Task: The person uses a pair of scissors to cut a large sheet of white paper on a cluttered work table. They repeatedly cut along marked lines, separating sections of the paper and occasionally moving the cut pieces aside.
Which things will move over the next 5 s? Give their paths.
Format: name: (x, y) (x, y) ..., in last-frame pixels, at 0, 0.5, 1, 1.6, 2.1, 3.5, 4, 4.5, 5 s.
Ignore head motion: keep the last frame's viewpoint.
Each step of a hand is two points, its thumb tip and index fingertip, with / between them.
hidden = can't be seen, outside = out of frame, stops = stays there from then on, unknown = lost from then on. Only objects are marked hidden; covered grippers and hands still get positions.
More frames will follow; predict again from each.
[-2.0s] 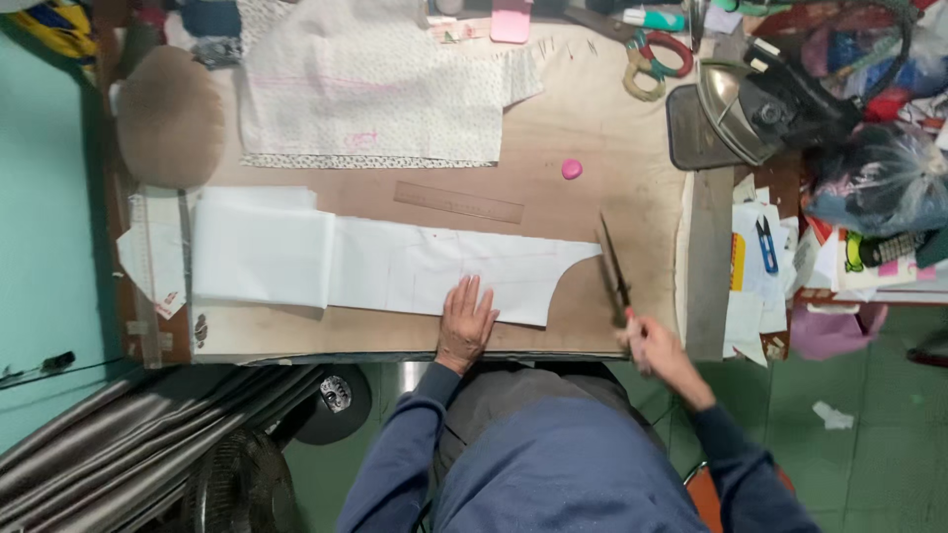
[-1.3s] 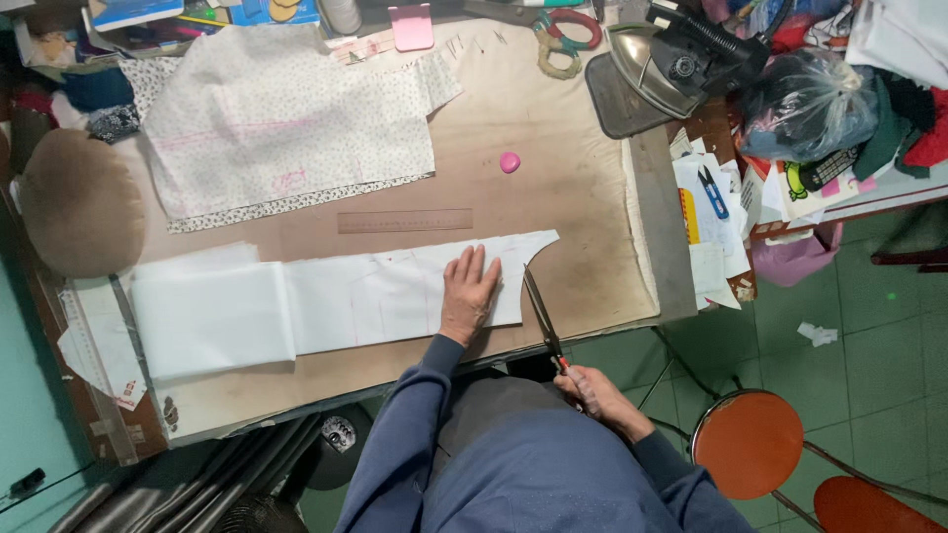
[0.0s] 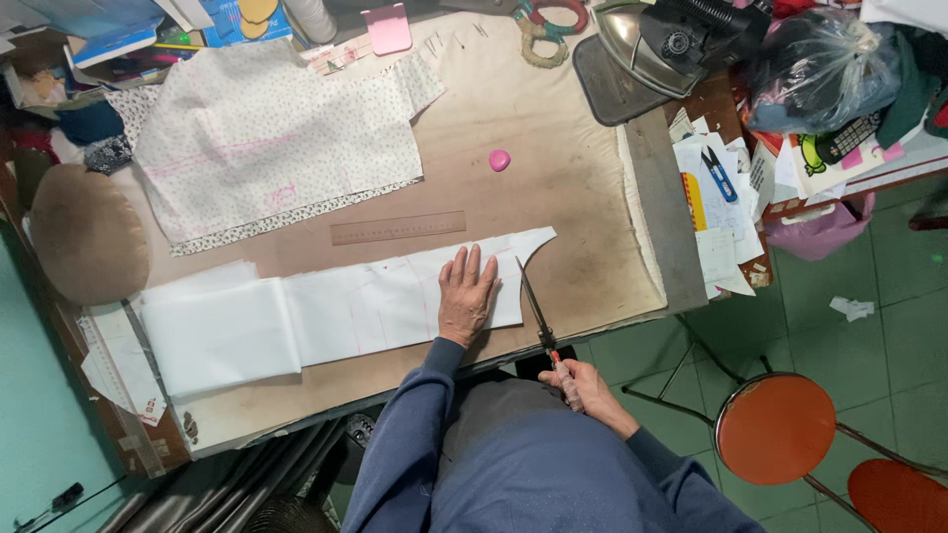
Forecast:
large tailor's scissors with red wrapped handles: (548, 342) (548, 340) (547, 342) (547, 341) (543, 333) (592, 256) (587, 254) stops
left hand: (504, 283)/(500, 260) (504, 282)/(500, 260) (505, 283)/(501, 260) (505, 284)/(500, 260) (506, 284)/(500, 260) (527, 327)/(509, 322) (517, 312)/(494, 323) stops
right hand: (547, 372)/(549, 390) (554, 369)/(552, 385) (550, 371)/(548, 387) (551, 369)/(549, 386) (548, 366)/(548, 381) (628, 264)/(652, 267) (619, 253)/(644, 260) stops

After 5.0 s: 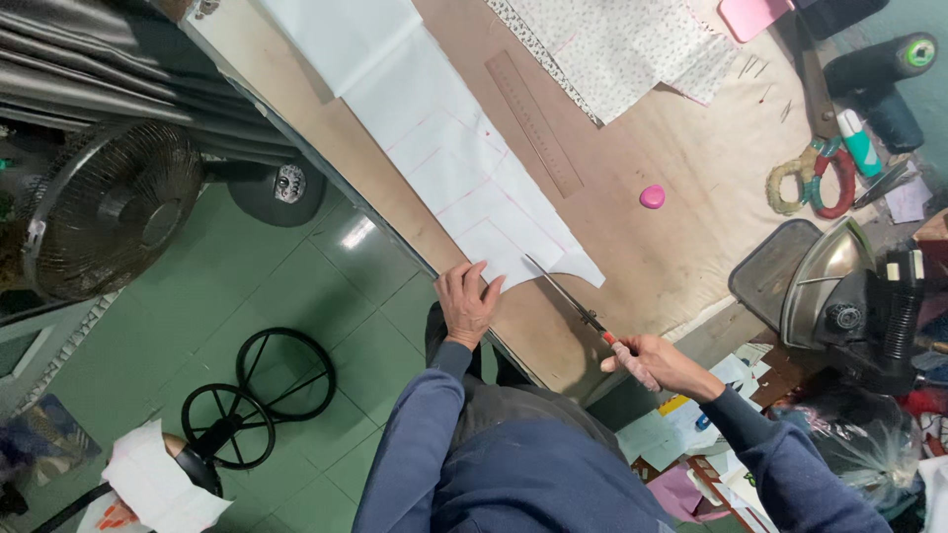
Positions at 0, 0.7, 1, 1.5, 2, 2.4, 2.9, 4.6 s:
large tailor's scissors with red wrapped handles: (592, 321) (593, 321) (592, 320) (580, 310) (576, 304) (571, 300) (561, 291) hidden
left hand: (507, 283)/(486, 267) (508, 283)/(486, 266) (508, 283)/(486, 266) (507, 283)/(486, 266) (506, 283)/(485, 268) (507, 282)/(484, 266) (505, 281)/(484, 266) (484, 275)/(477, 262)
right hand: (609, 352)/(618, 379) (601, 349)/(611, 374) (600, 348)/(608, 373) (590, 345)/(598, 363) (592, 337)/(596, 360) (591, 332)/(591, 354) (578, 326)/(580, 346) unknown

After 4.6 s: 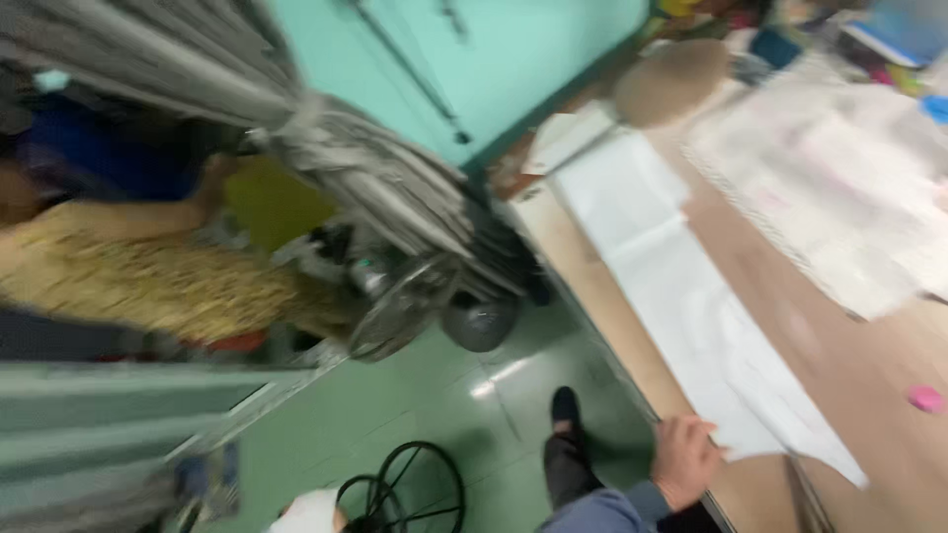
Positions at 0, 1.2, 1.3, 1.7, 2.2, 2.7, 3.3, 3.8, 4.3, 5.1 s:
large tailor's scissors with red wrapped handles: hidden (649, 504) (643, 486) (632, 423) (642, 422) (641, 420) (640, 422) (644, 422) (636, 422) (655, 418)
left hand: (727, 446)/(714, 430) (711, 391)/(732, 387) (710, 389)/(733, 384) (711, 381)/(734, 381) (709, 380)/(732, 378) (709, 381)/(733, 376) (708, 380)/(732, 375) (709, 379)/(734, 375) stops

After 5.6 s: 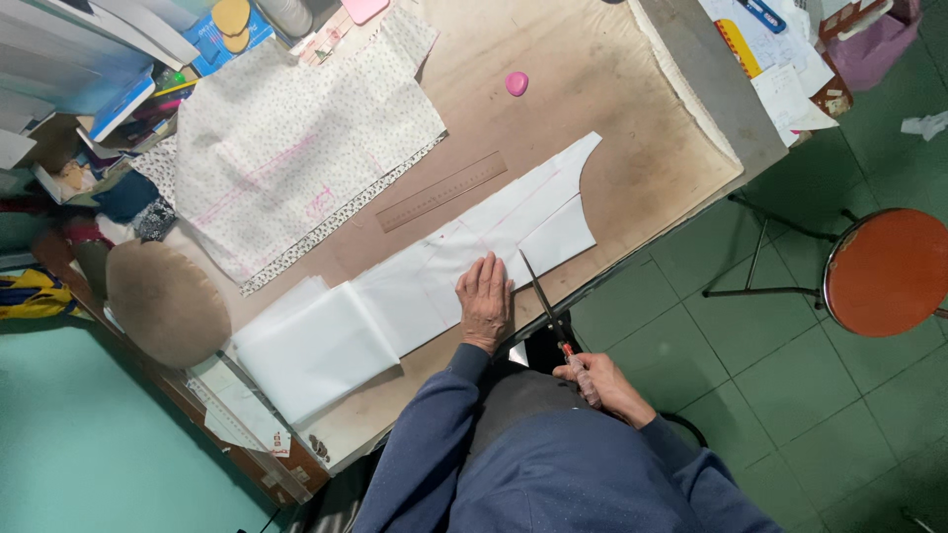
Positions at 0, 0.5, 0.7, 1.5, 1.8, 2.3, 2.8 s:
large tailor's scissors with red wrapped handles: (558, 329) (556, 323) (556, 321) (580, 330) (645, 236) (631, 110) (641, 110)
small white paper offcut: hidden (563, 235) (563, 235) (563, 235) (563, 235) (565, 228) (583, 227)
left hand: (514, 284)/(503, 261) (515, 283)/(503, 261) (515, 283)/(503, 261) (514, 284)/(503, 261) (524, 281)/(509, 258) (591, 252)/(592, 222) (581, 248)/(590, 216)
right hand: (567, 367)/(561, 382) (561, 359)/(557, 376) (559, 363)/(558, 379) (594, 364)/(597, 387) (644, 277)/(652, 290) (633, 161)/(650, 142) (597, 200)/(614, 221)

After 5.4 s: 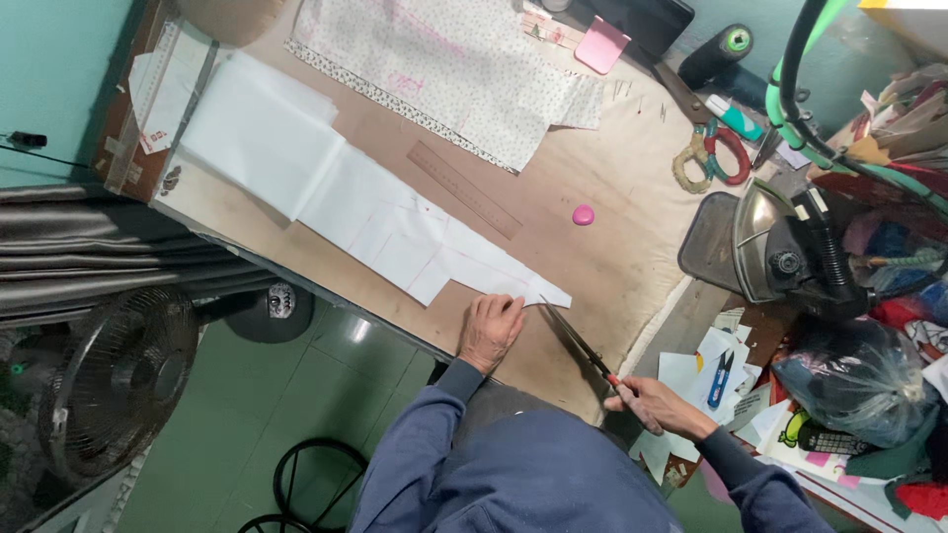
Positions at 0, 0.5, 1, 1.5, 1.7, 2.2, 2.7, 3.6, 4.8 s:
large tailor's scissors with red wrapped handles: (600, 366) (594, 355) (593, 348) (598, 327) (596, 321) (599, 322) (590, 319) (578, 313) (557, 301)
left hand: (525, 317)/(524, 303) (527, 314)/(531, 300) (520, 311)/(516, 303) (510, 307)/(498, 304) stops
right hand: (613, 403)/(608, 397) (601, 381)/(605, 402) (610, 375)/(616, 400) (620, 347)/(626, 365) (615, 348)/(623, 370) (617, 341)/(621, 360) (623, 342)/(627, 356) (606, 341)/(613, 348) (580, 334)/(589, 341)

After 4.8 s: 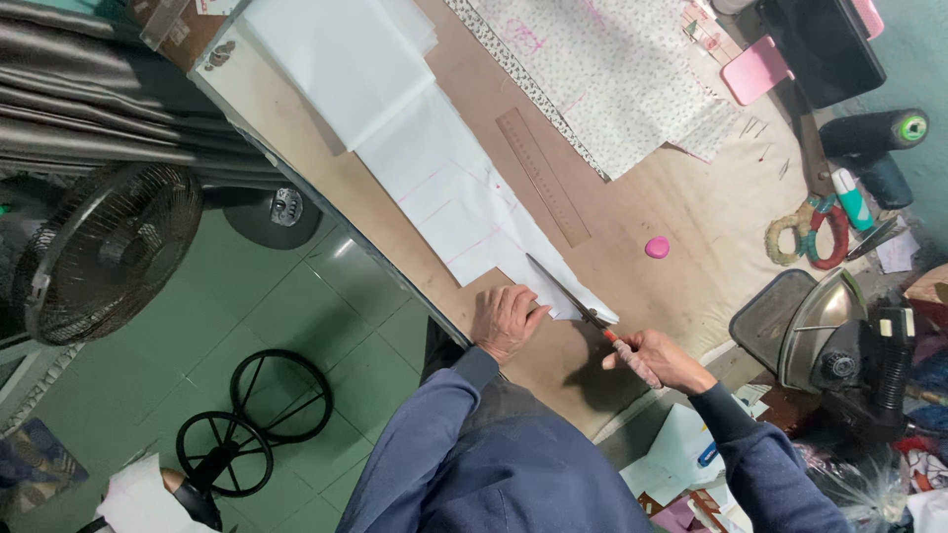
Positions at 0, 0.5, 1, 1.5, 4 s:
large tailor's scissors with red wrapped handles: (594, 320) (582, 307) (573, 299) (570, 295) hidden
left hand: (551, 312)/(535, 304) (551, 311)/(536, 303) (551, 310)/(536, 302) (551, 308)/(536, 300) (469, 225)/(496, 213)
right hand: (606, 359)/(612, 369) (596, 349)/(598, 360) (588, 334)/(589, 352) (582, 339)/(592, 350) (365, 380)/(359, 376)

